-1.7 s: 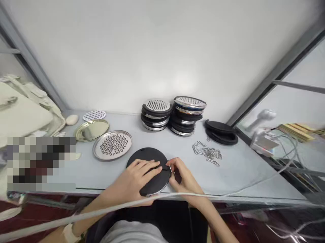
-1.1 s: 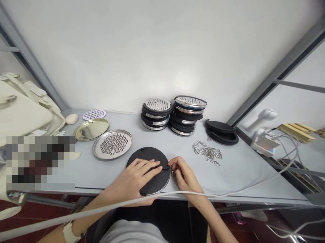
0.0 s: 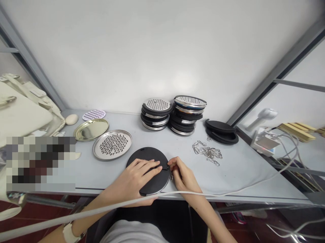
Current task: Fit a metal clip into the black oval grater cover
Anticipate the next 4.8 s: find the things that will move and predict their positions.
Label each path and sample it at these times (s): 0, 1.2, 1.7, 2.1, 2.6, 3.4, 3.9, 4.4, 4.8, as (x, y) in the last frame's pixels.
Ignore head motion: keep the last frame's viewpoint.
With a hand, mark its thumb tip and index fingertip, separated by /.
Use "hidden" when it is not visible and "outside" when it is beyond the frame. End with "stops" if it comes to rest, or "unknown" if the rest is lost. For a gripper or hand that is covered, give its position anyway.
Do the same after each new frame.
small metal clip: (172, 175) (174, 162) (179, 159) (176, 163) (173, 165) (169, 164) (172, 171) (169, 165) (168, 165)
right hand: (175, 169)/(169, 166) (175, 163)/(179, 166) (178, 164)/(181, 169) (175, 166)/(179, 174) (174, 166)/(178, 164) (169, 161)/(171, 165) (172, 163)/(172, 159) (167, 160)/(167, 164) (168, 163)/(168, 165)

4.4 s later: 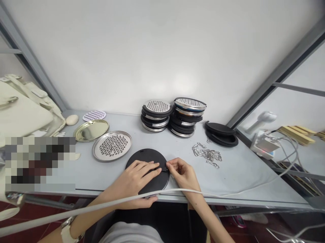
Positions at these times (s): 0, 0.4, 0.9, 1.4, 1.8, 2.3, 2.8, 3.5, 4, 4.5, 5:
right hand: (166, 162)/(166, 166) (167, 165)/(167, 167) (169, 171)/(168, 169) (169, 169)/(171, 171) (169, 170)/(173, 172) (170, 169)/(174, 179) (170, 170)/(175, 180) stops

